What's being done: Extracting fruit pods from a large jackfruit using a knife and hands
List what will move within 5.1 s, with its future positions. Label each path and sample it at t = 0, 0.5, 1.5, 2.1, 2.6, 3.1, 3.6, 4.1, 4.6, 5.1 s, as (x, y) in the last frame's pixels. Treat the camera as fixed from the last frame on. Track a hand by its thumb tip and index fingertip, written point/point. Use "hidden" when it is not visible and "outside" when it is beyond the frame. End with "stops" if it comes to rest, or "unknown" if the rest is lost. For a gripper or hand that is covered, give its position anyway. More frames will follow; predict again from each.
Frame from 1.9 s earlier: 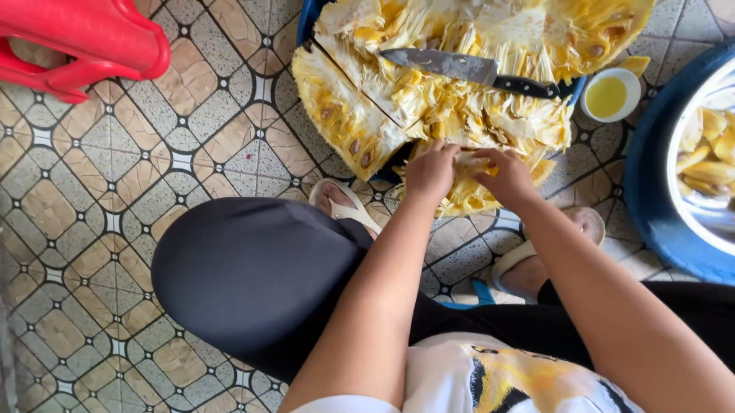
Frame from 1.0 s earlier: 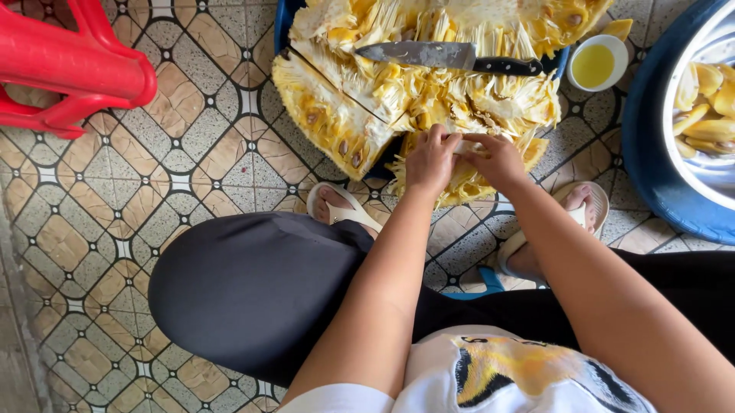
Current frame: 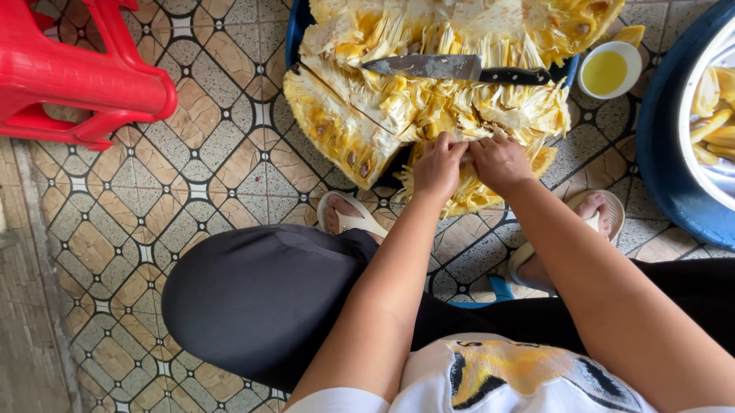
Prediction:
yellow jackfruit pod: hidden hidden hidden hidden hidden hidden hidden hidden (503, 195) (498, 167)
left hand: (455, 161)/(466, 149) (463, 167)/(468, 150) (478, 157)/(481, 160) (462, 180)/(464, 181) (466, 167)/(475, 163) (463, 165)/(472, 163) (471, 161)/(475, 161) (472, 162)/(479, 158) (467, 163)/(482, 153) (493, 181)/(492, 167)
right hand: (470, 157)/(478, 158) (477, 160)/(484, 155) (512, 160)/(512, 157) (473, 172)/(475, 171) (476, 185)/(485, 174) (479, 178)/(479, 182) (485, 190)/(489, 187) (504, 189)/(503, 191) (502, 190)/(500, 189) (499, 152)/(496, 167)

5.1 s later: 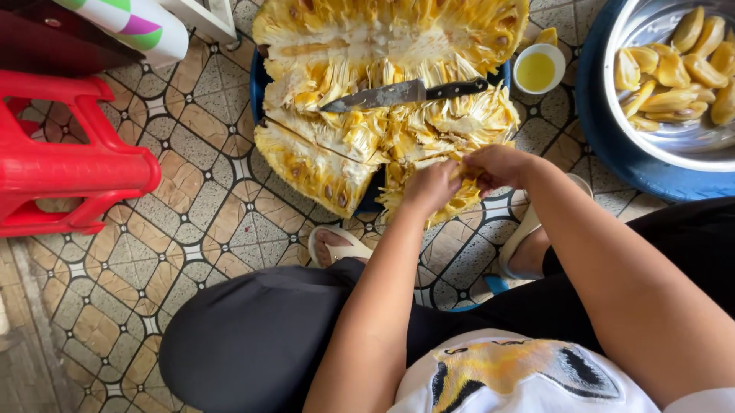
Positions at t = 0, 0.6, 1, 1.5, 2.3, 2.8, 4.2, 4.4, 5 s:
black-handled kitchen knife: (403, 93) (403, 93) (403, 93) (403, 93) (403, 93) (403, 93) (409, 93) (423, 88) (523, 145)
yellow jackfruit pod: (464, 173) (445, 148) (468, 151) (466, 150) hidden hidden hidden hidden hidden
left hand: (462, 187)/(459, 174) (443, 141)/(450, 146) (487, 168)/(476, 156) (465, 172)/(454, 154) (412, 158)/(409, 156) (420, 185)/(424, 168) (427, 181)/(433, 167) (438, 177)/(433, 163) (427, 192)/(432, 178)
right hand: (461, 160)/(461, 173) (468, 137)/(458, 141) (473, 131)/(475, 143) (455, 161)/(459, 151) (485, 143)/(485, 138) (436, 185)/(440, 157) (435, 101)/(428, 80) (448, 101)/(442, 79) (544, 141)/(550, 136)

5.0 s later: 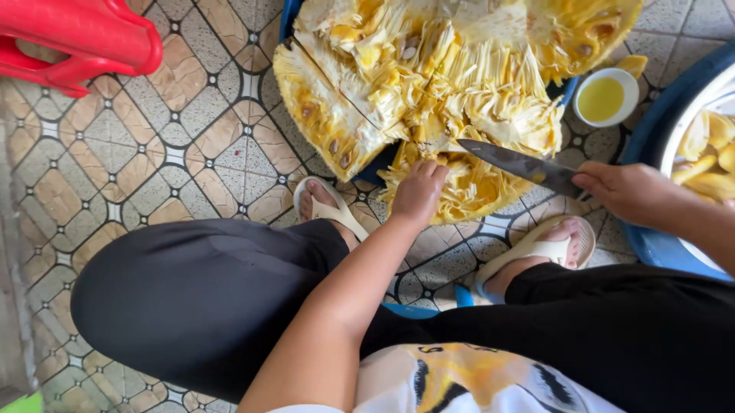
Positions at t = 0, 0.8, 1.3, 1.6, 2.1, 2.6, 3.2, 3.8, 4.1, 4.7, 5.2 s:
black-handled kitchen knife: (549, 174) (504, 182) (493, 187) (474, 177) (482, 188) (487, 189) (447, 64) (441, 74) stops
left hand: (432, 186)/(443, 174) (441, 178)/(438, 175) (435, 176)/(437, 177) (436, 172)/(434, 177) (439, 169)/(434, 175) (425, 176)/(425, 175) (419, 183)/(417, 177) (417, 199)/(413, 191) (433, 180)/(440, 160) (443, 184)/(444, 167) (439, 182)/(442, 166)
right hand: (574, 180)/(582, 177) (522, 181)/(524, 188) (506, 185)/(510, 194) (488, 179)/(501, 188) (497, 188)/(510, 198) (505, 189)/(514, 195) (497, 97)/(471, 63) (444, 178)/(448, 163) (445, 177)/(447, 157) (443, 175)/(454, 167) (450, 172)/(456, 163)

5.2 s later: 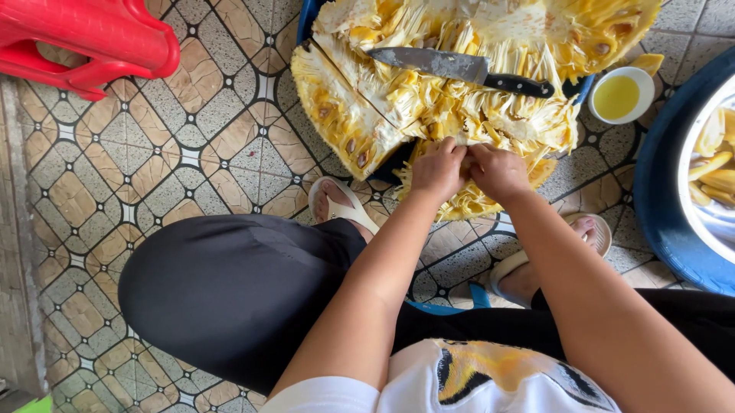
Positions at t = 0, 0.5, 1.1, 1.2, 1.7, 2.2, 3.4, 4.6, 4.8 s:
left hand: (458, 176)/(461, 160) (459, 175)/(463, 159) (459, 171)/(464, 163) (457, 168)/(458, 164) (458, 175)/(451, 165) (442, 182)/(444, 177) (431, 179)/(433, 178) (440, 186)/(441, 163) (441, 181)/(440, 167)
right hand: (468, 166)/(475, 157) (474, 163)/(476, 158) (474, 167)/(474, 156) (478, 167)/(482, 162) (467, 174)/(467, 175) (447, 175)/(459, 173) (459, 184)/(462, 193) (463, 196)/(472, 200) (480, 209)/(483, 207)

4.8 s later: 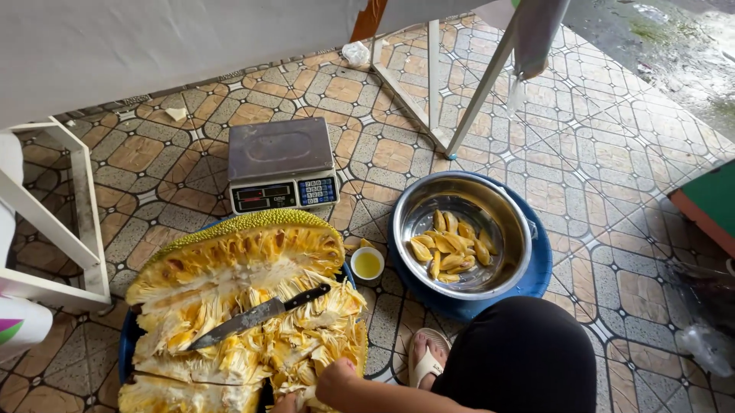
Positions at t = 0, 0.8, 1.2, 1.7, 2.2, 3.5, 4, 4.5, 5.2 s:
yellow jackfruit pod: hidden (307, 299) (297, 322) (271, 321) (275, 336) hidden hidden hidden hidden
left hand: (307, 396)/(300, 385) (306, 308)/(312, 300) (281, 315)/(295, 306) (256, 323)/(275, 313) (262, 324)/(278, 325) (296, 370)/(296, 369) (310, 377)/(311, 375) (299, 383)/(302, 385) (304, 391)/(303, 384)
right hand: (338, 393)/(339, 389) (319, 308)/(318, 295) (313, 304)/(312, 301) (296, 329)/(296, 327) (316, 293)/(313, 300) (374, 277)/(372, 273) (316, 366)/(317, 359) (335, 358)/(338, 364) (318, 377)/(313, 372)

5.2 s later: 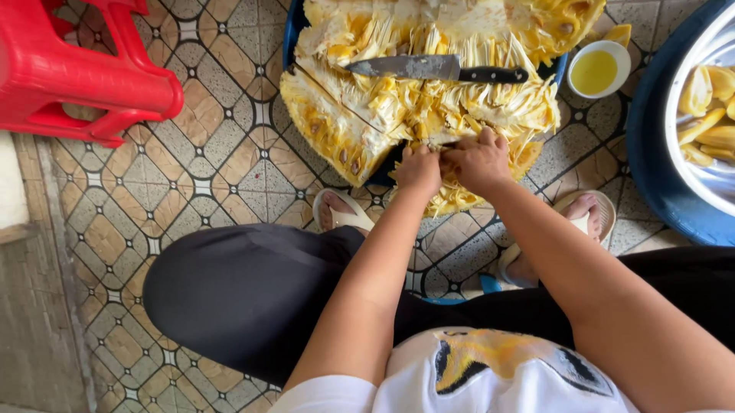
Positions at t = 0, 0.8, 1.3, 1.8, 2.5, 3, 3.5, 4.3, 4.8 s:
left hand: (433, 173)/(434, 166) (443, 178)/(432, 184) (452, 153)/(446, 158) (467, 173)/(449, 172) (449, 176)/(440, 183) (452, 191)/(447, 191) (446, 160)/(438, 168) unknown
right hand: (454, 170)/(451, 162) (457, 156)/(465, 159) (458, 161)/(466, 161) (468, 155)/(469, 159) (470, 152)/(470, 154) (472, 149)/(472, 152) (468, 155)/(469, 155) (478, 160)/(463, 148) (464, 165)/(463, 157)

